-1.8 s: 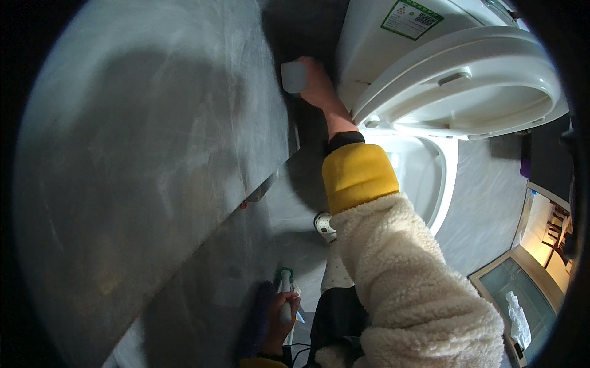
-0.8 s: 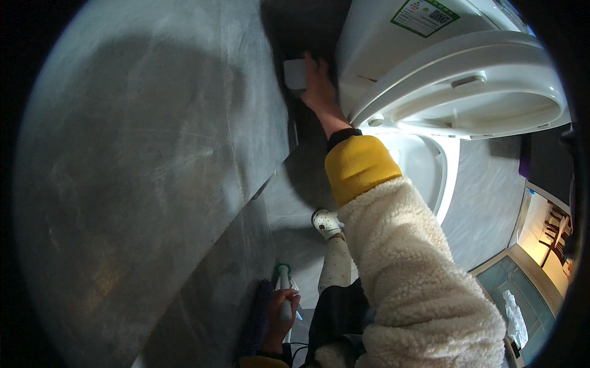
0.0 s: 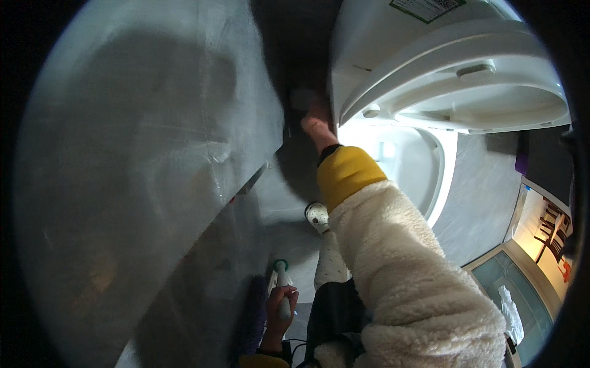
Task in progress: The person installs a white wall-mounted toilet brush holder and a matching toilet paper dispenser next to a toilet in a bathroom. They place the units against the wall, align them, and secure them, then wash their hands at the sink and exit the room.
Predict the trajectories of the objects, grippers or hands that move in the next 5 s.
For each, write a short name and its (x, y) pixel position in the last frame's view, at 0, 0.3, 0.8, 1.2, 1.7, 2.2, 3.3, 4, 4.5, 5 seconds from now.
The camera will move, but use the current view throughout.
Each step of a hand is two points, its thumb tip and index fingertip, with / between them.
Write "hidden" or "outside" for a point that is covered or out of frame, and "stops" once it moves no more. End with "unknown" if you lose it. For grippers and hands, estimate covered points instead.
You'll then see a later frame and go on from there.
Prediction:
white square brush refill holder: (302, 99) (298, 94) (302, 124) (307, 162) (316, 232) (367, 286) (329, 338) (330, 356) (340, 340) (323, 341)
toilet brush wand with green head: (283, 288) (279, 289) (267, 279) (280, 289) (288, 274) (342, 317) outside outside outside outside
left hand: (298, 294)/(294, 291) (291, 298)/(287, 295) (279, 290)/(276, 287) (288, 295)/(286, 293) (308, 270)/(287, 244) (377, 312)/(340, 264) (334, 361)/(302, 336) outside/(277, 354) (339, 361)/(284, 356) (319, 360)/(270, 349)
right hand: (308, 112)/(312, 99) (296, 123)/(309, 115) (292, 83)/(298, 72) (306, 121)/(304, 113) (337, 253)/(325, 237) (363, 305)/(393, 280) (363, 313)/(357, 306) (370, 335)/(382, 337) (377, 328)/(392, 316) (367, 329)/(377, 319)

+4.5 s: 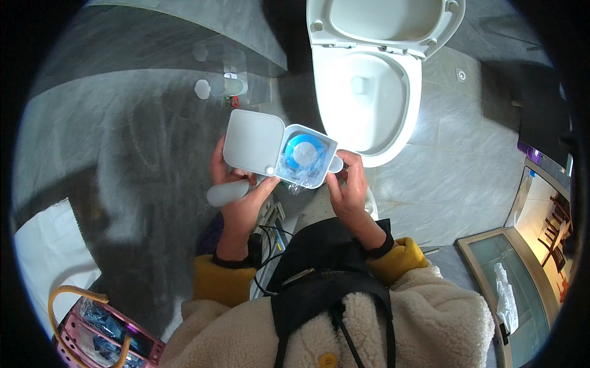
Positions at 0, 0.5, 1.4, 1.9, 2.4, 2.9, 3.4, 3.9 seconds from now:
white square brush refill holder: (279, 150) (268, 156) (230, 116) (203, 100) (187, 72) (191, 70) (192, 70) (227, 86)
toilet brush wand with green head: (230, 191) (222, 192) (186, 148) (219, 147) (210, 124) (213, 124) (216, 121) (238, 149)
left hand: (278, 178)/(229, 135) (264, 186)/(223, 141) (220, 137)/(201, 103) (200, 125)/(189, 110) (197, 103)/(174, 90) (198, 96)/(180, 88) (197, 80)/(184, 84) (222, 118)/(213, 109)
right hand: (324, 171)/(334, 153) (313, 169)/(318, 150) (267, 119)/(263, 102) (235, 108)/(231, 89) (215, 69)/(211, 55) (220, 68)/(217, 53) (224, 78)/(222, 62) (264, 92)/(261, 77)

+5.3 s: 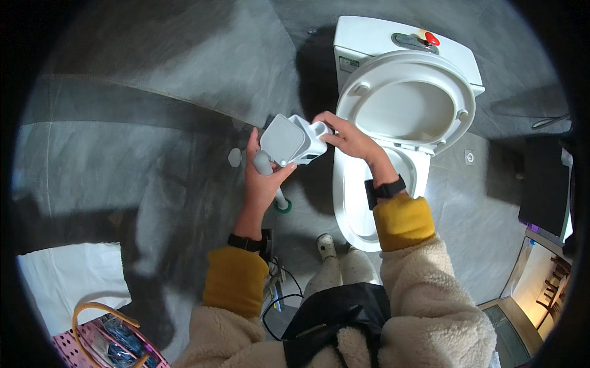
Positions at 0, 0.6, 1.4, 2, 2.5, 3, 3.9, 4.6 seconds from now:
white square brush refill holder: (292, 140) (310, 201) (287, 258) (277, 242) (264, 148) (264, 146) (270, 148) (270, 149)
toilet brush wand with green head: (276, 189) (291, 216) (272, 269) (254, 266) (245, 271) (249, 261) (260, 168) (278, 178)
left hand: (292, 166)/(258, 131) (308, 225)/(295, 184) (279, 275)/(280, 245) (268, 263)/(258, 242) (260, 262)/(251, 248) (259, 249)/(253, 237) (276, 153)/(249, 150) (279, 153)/(252, 152)
right hand: (322, 138)/(314, 125) (333, 194)/(324, 180) (300, 266)/(294, 233) (287, 246)/(285, 220) (271, 164)/(277, 135) (273, 163)/(278, 132) (282, 178)/(296, 155) (337, 242)/(343, 227)

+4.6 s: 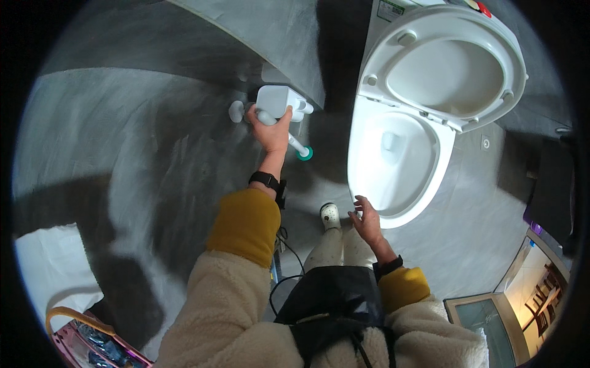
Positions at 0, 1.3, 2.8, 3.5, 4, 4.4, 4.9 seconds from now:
white square brush refill holder: (280, 102) (238, 97) (337, 220) (286, 223) (259, 235) (273, 232) (293, 222)
toilet brush wand with green head: (288, 136) (250, 137) (327, 241) (276, 244) (249, 256) (261, 254) (276, 246)
translucent tube holder with white lid: (259, 113) (259, 113) (259, 113) (259, 113) (257, 113) (295, 121) (359, 128)
left hand: (290, 108)/(258, 105) (247, 101)/(217, 100) (349, 237)/(322, 205) (297, 236)/(268, 219) (269, 248)/(243, 233) (280, 246)/(255, 230) (298, 240)/(271, 219)
right hand: (349, 215)/(356, 198) (358, 223)/(362, 210) (339, 228)/(355, 203) (325, 197)/(323, 167) (264, 126)/(263, 102) (305, 136)/(311, 109) (370, 151)/(378, 118)

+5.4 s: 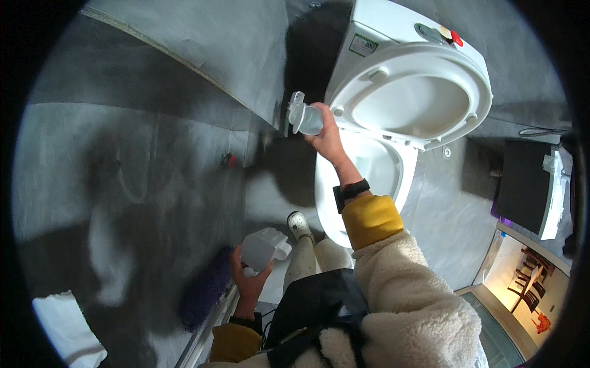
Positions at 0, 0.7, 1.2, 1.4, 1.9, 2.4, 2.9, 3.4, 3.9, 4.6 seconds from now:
translucent tube holder with white lid: (307, 118) (302, 77) (299, 75) (298, 78) (298, 76) (298, 78) (298, 85) (303, 87) (303, 87) (297, 76)
right hand: (306, 135)/(312, 107) (306, 83)/(309, 65) (306, 78)/(305, 61) (303, 80)/(301, 62) (302, 80)/(302, 63) (298, 81)/(302, 64) (299, 87)/(301, 72) (298, 97)/(315, 80) (302, 97)/(317, 77) (304, 80)/(304, 61)

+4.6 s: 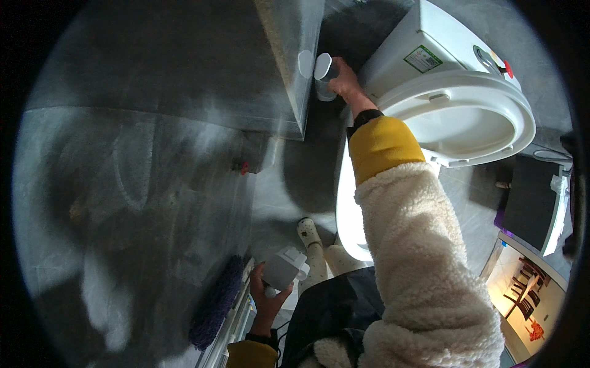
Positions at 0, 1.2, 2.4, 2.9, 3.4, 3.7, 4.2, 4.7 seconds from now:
translucent tube holder with white lid: (324, 77) (321, 96) (358, 145) (350, 123) (337, 86) (335, 81) (332, 75) (327, 69)
right hand: (331, 82)/(331, 61) (314, 101)/(329, 81) (358, 176)/(384, 140) (348, 142)/(363, 116) (335, 89)/(348, 75) (337, 82)/(350, 70) (334, 77)/(346, 60) (326, 71)/(335, 50)

